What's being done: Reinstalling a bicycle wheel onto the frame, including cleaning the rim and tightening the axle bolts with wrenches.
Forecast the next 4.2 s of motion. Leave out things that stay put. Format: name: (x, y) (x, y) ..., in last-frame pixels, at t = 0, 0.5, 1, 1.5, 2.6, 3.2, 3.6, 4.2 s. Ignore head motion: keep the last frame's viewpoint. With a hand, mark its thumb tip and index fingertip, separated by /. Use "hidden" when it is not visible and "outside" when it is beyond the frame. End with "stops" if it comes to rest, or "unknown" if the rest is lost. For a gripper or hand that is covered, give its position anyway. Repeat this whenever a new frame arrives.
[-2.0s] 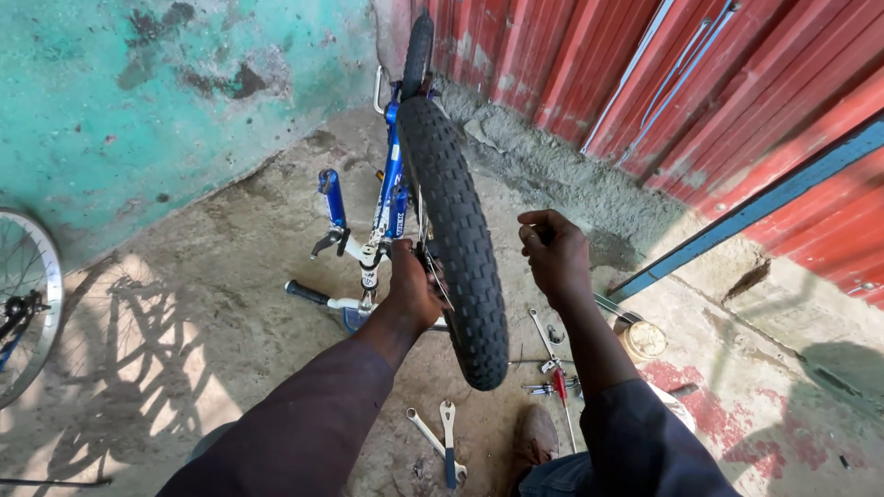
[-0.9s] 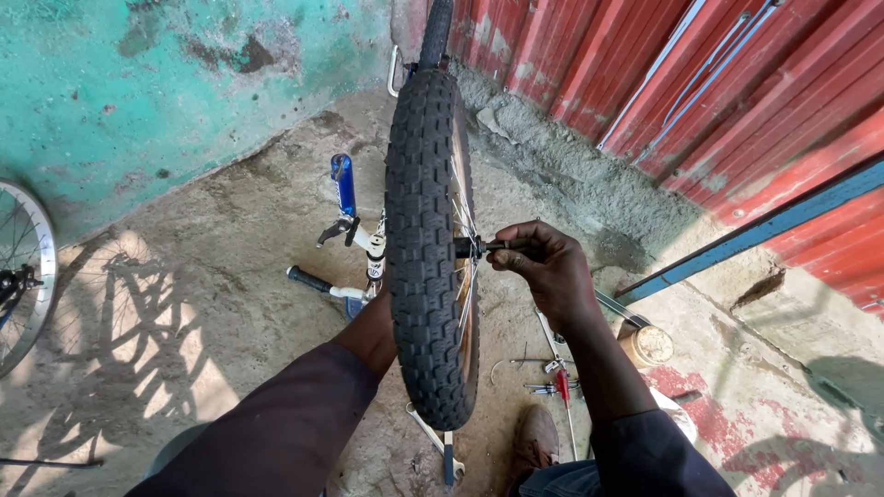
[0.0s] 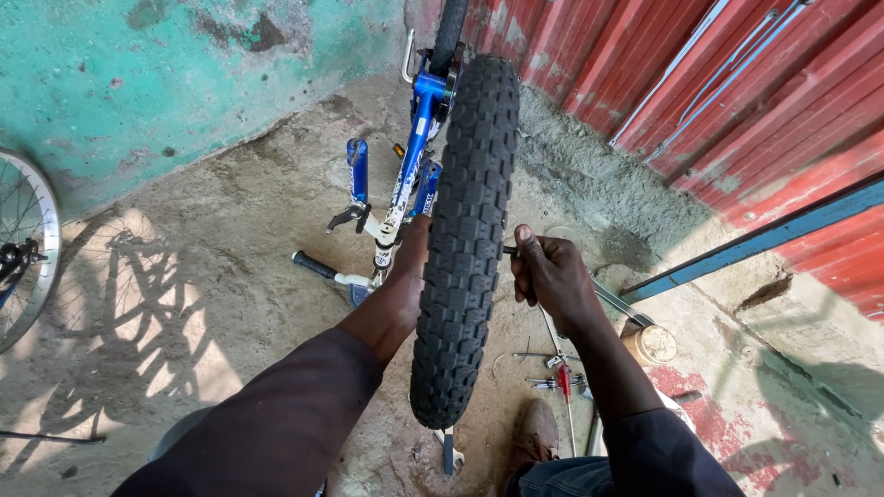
small bicycle wheel with knobby black tire: (464, 243) (465, 243) (455, 244) (456, 238) (452, 228) (458, 232) (459, 230) (462, 239)
left hand: (430, 227)/(438, 239) (433, 227)/(442, 232) (425, 222)/(436, 231) (450, 205)/(456, 227) (402, 222)/(413, 233) (437, 206)/(452, 221) (430, 210)/(442, 219) (426, 218)/(441, 224)
right hand: (523, 227)/(513, 276) (509, 261)/(513, 256) (526, 231)/(515, 287) (511, 263)/(513, 242) (507, 263)/(528, 235) (506, 272)/(525, 237) (499, 285)/(509, 258) (497, 275)/(506, 250)

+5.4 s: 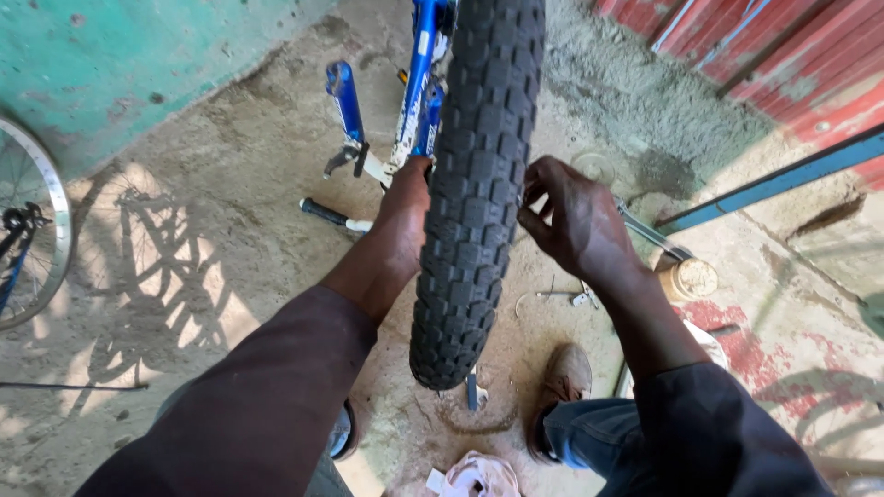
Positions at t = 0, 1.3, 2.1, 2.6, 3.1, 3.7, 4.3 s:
small bicycle wheel with knobby black tire: (478, 186) (471, 199) (462, 178) (491, 169) (464, 168) (452, 162) (452, 162)
left hand: (435, 154)/(452, 168) (425, 138)/(445, 152) (430, 141)/(449, 153) (444, 126)/(460, 145) (466, 195)/(468, 152) (456, 143)/(459, 99) (395, 189)/(397, 156)
right hand: (515, 210)/(526, 184) (523, 164)/(519, 210) (495, 202)/(507, 172) (533, 155)/(515, 165) (519, 143)/(510, 198) (518, 158)/(510, 194) (501, 185)/(509, 170)

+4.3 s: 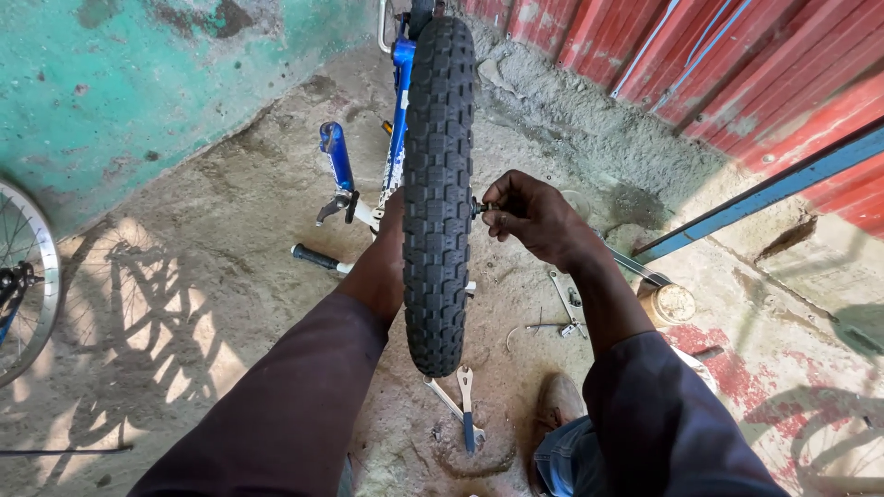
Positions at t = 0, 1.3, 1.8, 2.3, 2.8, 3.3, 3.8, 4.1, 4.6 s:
left hand: (389, 225)/(391, 196) (403, 242)/(404, 214) (407, 245)/(407, 216) (414, 245)/(414, 215) (411, 244)/(411, 213) (408, 242)/(408, 211) stops
right hand: (483, 216)/(490, 203) (492, 211)/(499, 195) (491, 232)/(492, 197) (483, 236)/(487, 216) (502, 182)/(502, 233) (493, 193)/(494, 220) (492, 202)/(497, 223) (497, 214)/(500, 208) (501, 194)/(499, 230)

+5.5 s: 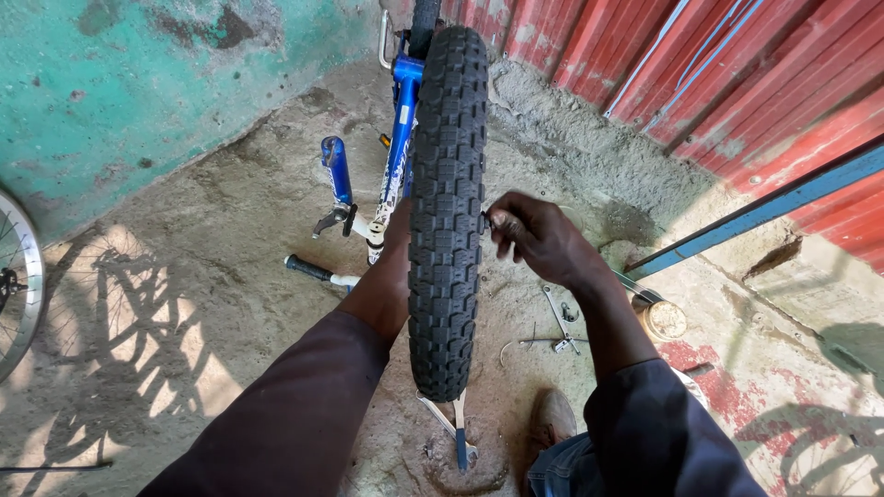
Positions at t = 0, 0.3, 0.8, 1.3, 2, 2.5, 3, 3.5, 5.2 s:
small bicycle wheel with knobby black tire: (447, 215) (453, 215) (460, 216) (460, 214) (436, 230) (445, 245) (450, 227) (440, 218) (459, 210)
left hand: (401, 257)/(401, 224) (400, 257)/(400, 223) (401, 258)/(401, 224) (401, 258)/(401, 223) (398, 247)/(398, 211) (403, 248)/(403, 212) (406, 252)/(406, 217) (406, 255)/(406, 219) (435, 196)/(451, 188)
right hand: (496, 213)/(490, 226) (497, 220)/(491, 223) (495, 219)/(483, 228) (486, 230)/(494, 227) (490, 218)/(482, 248) (502, 229)/(491, 257) (492, 228)/(490, 247) (498, 221)/(497, 247) (506, 214)/(504, 241)

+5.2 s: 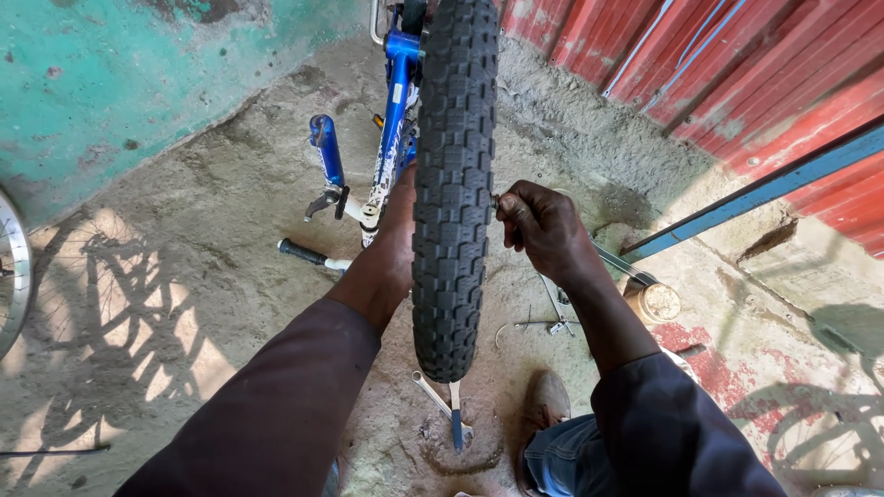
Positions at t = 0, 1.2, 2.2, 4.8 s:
small bicycle wheel with knobby black tire: (454, 191) (493, 230) (446, 217) (446, 217)
flat wrench with blue handle: (456, 413) (456, 413) (456, 413) (485, 326)
silver combination wrench: (439, 402) (439, 402) hidden (520, 284)
left hand: (430, 176)/(446, 167) (450, 211)/(469, 234) (441, 377)/(437, 380) (497, 329)/(499, 314)
right hand: (502, 195)/(501, 223) (482, 217)/(504, 203) (518, 234)/(512, 225) (526, 302)/(525, 300)

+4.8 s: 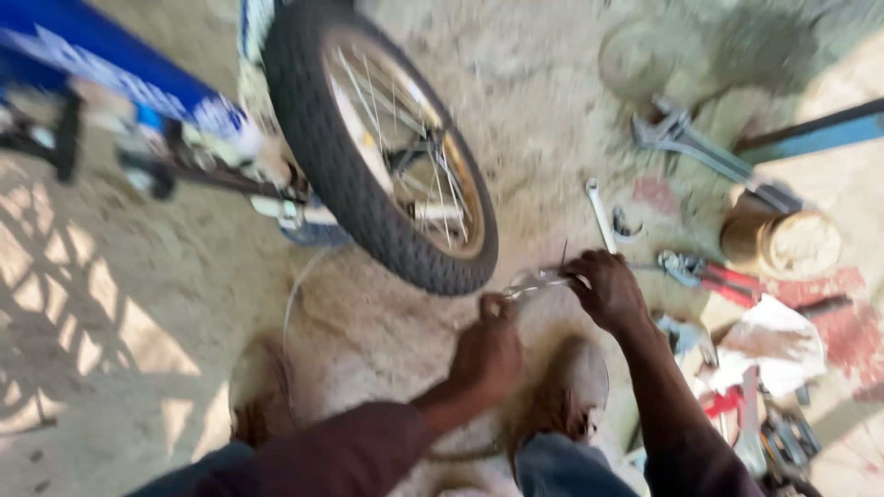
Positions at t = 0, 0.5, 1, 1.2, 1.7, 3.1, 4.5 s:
flat wrench with blue handle: (495, 309) (485, 121) (368, 111) (425, 137) (419, 138) (376, 94) (426, 194)
silver combination wrench: (536, 283) (593, 222) (563, 222) (559, 222) (542, 228) (463, 148) (461, 164)
left hand: (501, 332)/(508, 307) (496, 107)/(483, 105) (397, 116)/(391, 123) (429, 155)/(420, 149) (429, 180)/(415, 137) (427, 125)/(403, 119) (429, 189)/(449, 197)
right hand: (563, 280)/(563, 274) (592, 257)/(570, 195) (556, 220)/(538, 209) (551, 221)/(534, 210) (534, 221)/(537, 206) (462, 153)/(453, 160) (453, 160)/(453, 174)

